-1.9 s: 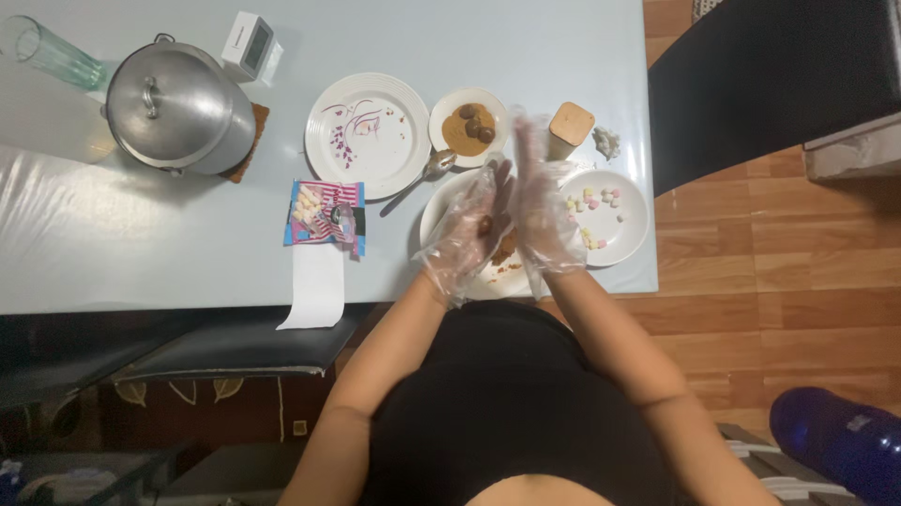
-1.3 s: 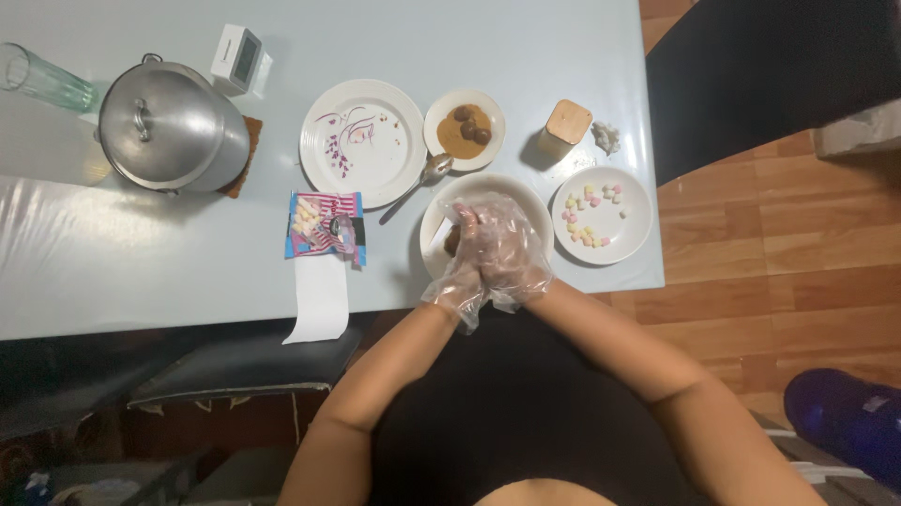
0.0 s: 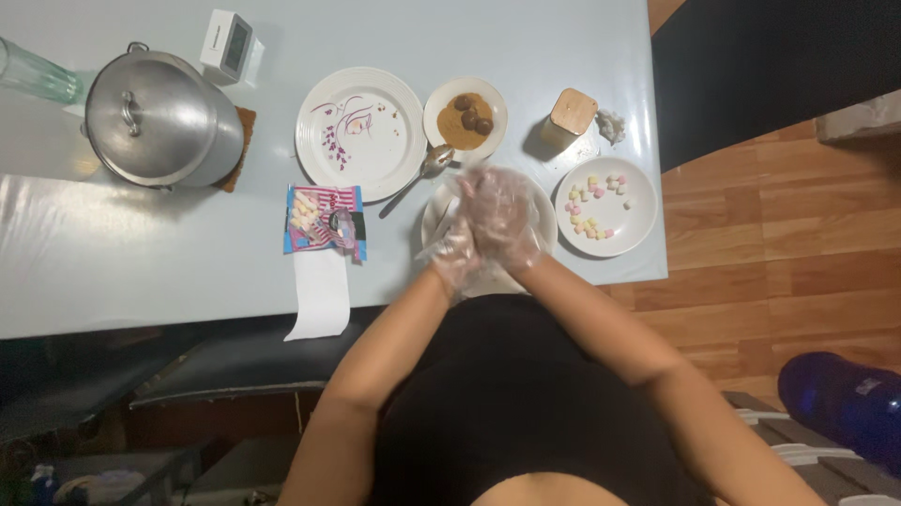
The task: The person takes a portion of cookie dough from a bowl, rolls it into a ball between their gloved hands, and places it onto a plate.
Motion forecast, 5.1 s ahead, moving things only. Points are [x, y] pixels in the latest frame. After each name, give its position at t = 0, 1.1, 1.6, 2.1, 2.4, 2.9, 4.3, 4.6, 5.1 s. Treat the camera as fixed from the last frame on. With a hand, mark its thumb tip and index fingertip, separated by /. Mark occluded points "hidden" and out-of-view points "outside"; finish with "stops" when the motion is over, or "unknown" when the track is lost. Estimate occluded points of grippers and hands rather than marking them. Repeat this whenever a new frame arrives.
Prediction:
left hand: [459, 187]/[497, 183] [437, 193]/[490, 192] [429, 176]/[486, 167] [434, 191]/[488, 184] [432, 181]/[493, 167] [430, 167]/[482, 153] [446, 169]/[507, 160] [447, 168]/[505, 159] [447, 172]/[503, 167]
right hand: [470, 196]/[462, 173] [457, 201]/[456, 191] [482, 171]/[482, 146] [443, 200]/[455, 197] [539, 147]/[512, 141] [628, 175]/[626, 177] [496, 216]/[501, 205] [481, 213]/[479, 203] [482, 232]/[482, 209]

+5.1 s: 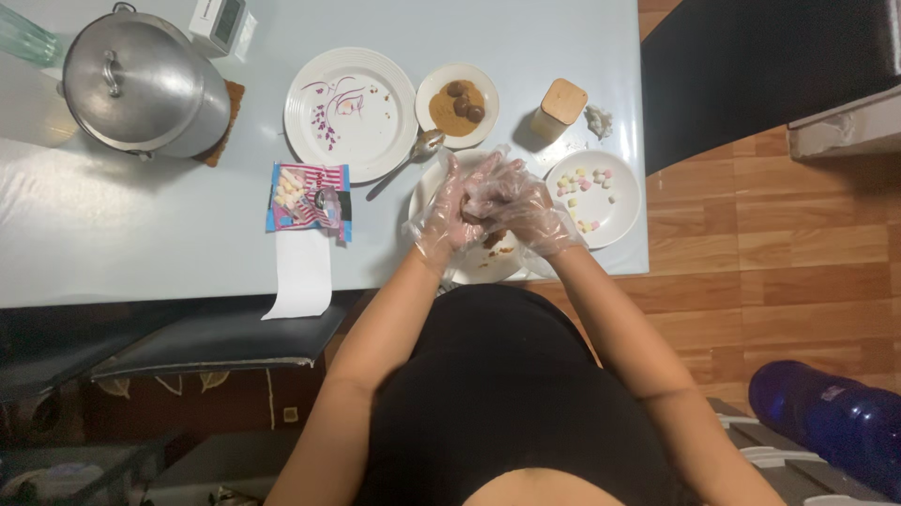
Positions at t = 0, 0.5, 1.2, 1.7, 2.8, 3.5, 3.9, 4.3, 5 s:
brown dough ball: [472, 209] [475, 204] hidden hidden hidden [487, 171] hidden hidden hidden
left hand: [444, 156]/[500, 155] [442, 157]/[489, 164] [467, 184]/[475, 185] [468, 193]/[467, 183] [467, 183]/[469, 171] [473, 180]/[476, 172] [478, 182]/[478, 172] [482, 188]/[489, 182] [480, 181]/[481, 173]
right hand: [478, 218]/[478, 194] [466, 215]/[465, 205] [477, 192]/[488, 176] [475, 189]/[484, 187] [474, 178]/[474, 174] [491, 174]/[491, 172] [490, 184]/[497, 176] [490, 188]/[496, 171] [491, 185]/[498, 181]

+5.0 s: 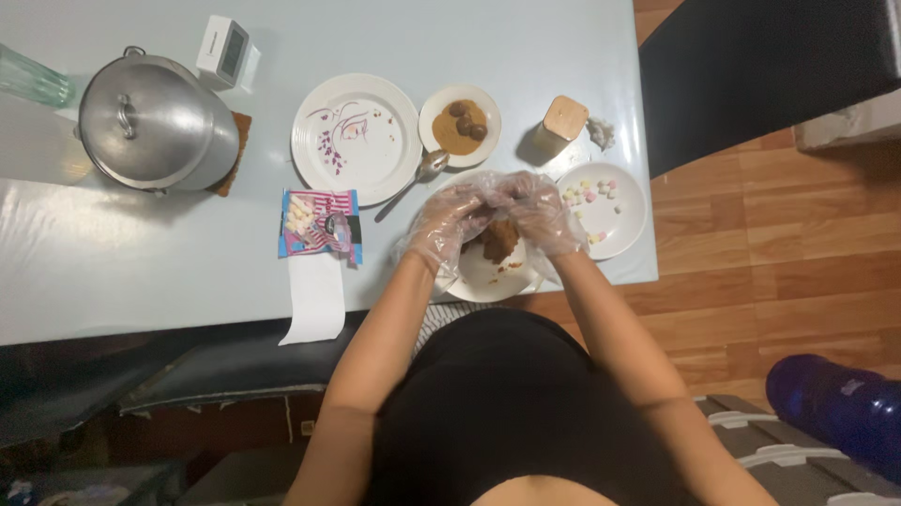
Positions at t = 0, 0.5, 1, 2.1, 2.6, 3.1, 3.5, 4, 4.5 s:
right hand: [491, 197]/[497, 192] [494, 200]/[497, 188] [497, 190]/[498, 183] [490, 192]/[487, 175] [480, 199]/[482, 177] [473, 207]/[466, 187] [477, 206]/[479, 189] [493, 193]/[489, 188] [478, 196]/[485, 179]

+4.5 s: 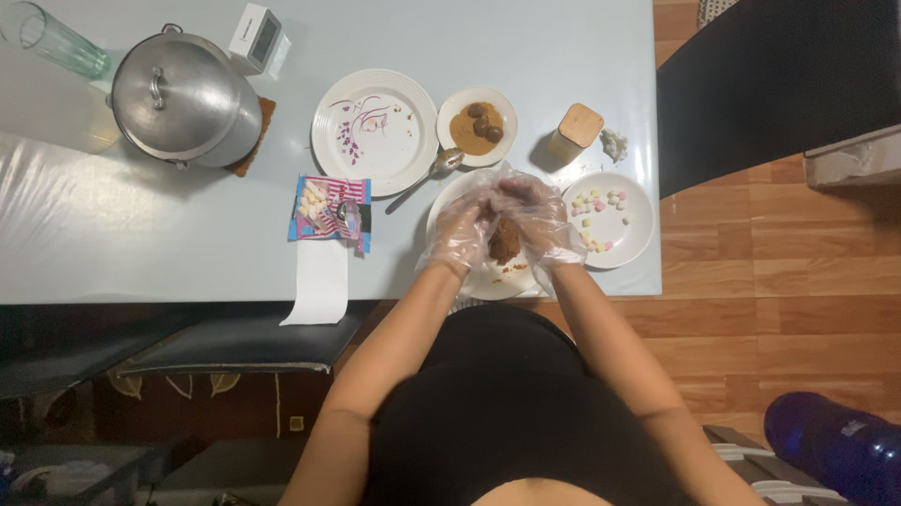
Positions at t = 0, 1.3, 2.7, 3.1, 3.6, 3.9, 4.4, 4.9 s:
left hand: [482, 197]/[489, 188] [476, 192]/[500, 175] [461, 191]/[505, 179] [482, 204]/[495, 174] [472, 177]/[499, 166] [477, 184]/[506, 173] [473, 183]/[498, 177] [416, 169]/[449, 155]
right hand: [494, 196]/[502, 180] [436, 230]/[450, 179] [429, 241]/[430, 177] [439, 243]/[450, 161] [482, 164]/[497, 108] [478, 172]/[493, 115] [471, 192]/[477, 140] [452, 184]/[446, 179]

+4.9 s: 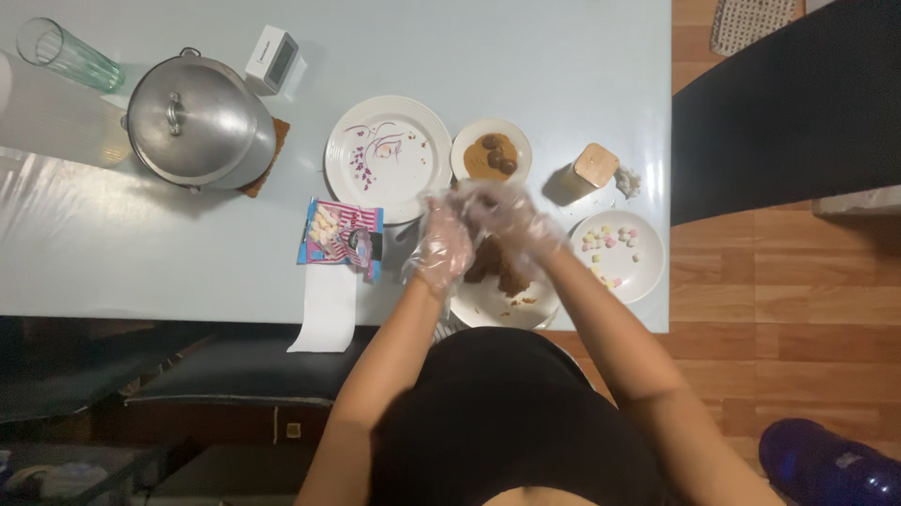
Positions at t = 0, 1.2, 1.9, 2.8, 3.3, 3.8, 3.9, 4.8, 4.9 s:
metal spoon: hidden [459, 177] [452, 191] [419, 197] [419, 197] [419, 197] [419, 197] hidden hidden
left hand: [427, 193]/[461, 182] [431, 207]/[430, 200] [434, 210]/[433, 214] [451, 217]/[456, 215] [463, 229]/[462, 223] [441, 216]/[438, 212] [441, 214]/[439, 213] [454, 199]/[448, 193] [453, 197]/[449, 192]
right hand: [463, 210]/[457, 205] [508, 229]/[511, 223] [510, 246]/[511, 245] [537, 230]/[549, 238] [537, 201]/[535, 187] [494, 160]/[505, 162] [498, 146]/[505, 149] stops

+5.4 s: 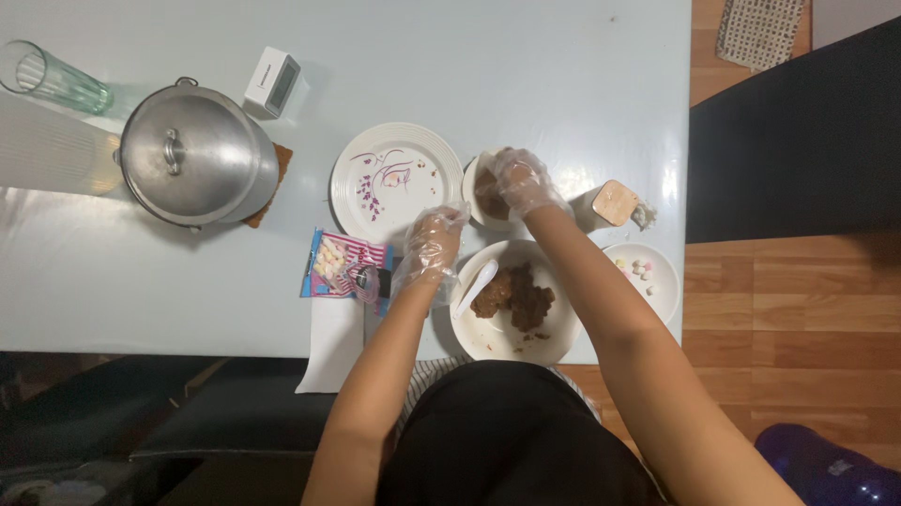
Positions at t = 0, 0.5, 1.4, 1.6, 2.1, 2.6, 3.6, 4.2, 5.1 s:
crumb-coated dough ball: hidden hidden hidden hidden hidden hidden hidden [428, 149] [403, 165]
left hand: [462, 220]/[453, 216] [458, 218]/[452, 215] [452, 216]/[444, 212] [454, 218]/[448, 213] [451, 217]/[446, 214] [451, 219]/[446, 215] [445, 218]/[441, 214] [430, 229]/[423, 227] [452, 222]/[445, 220]
right hand: [490, 182]/[497, 167] [487, 178]/[499, 159] [499, 179]/[499, 157] [498, 185]/[487, 161] [489, 188]/[485, 164] [480, 193]/[484, 170] [502, 185]/[497, 163] [426, 144]/[430, 158] [528, 176]/[501, 154]

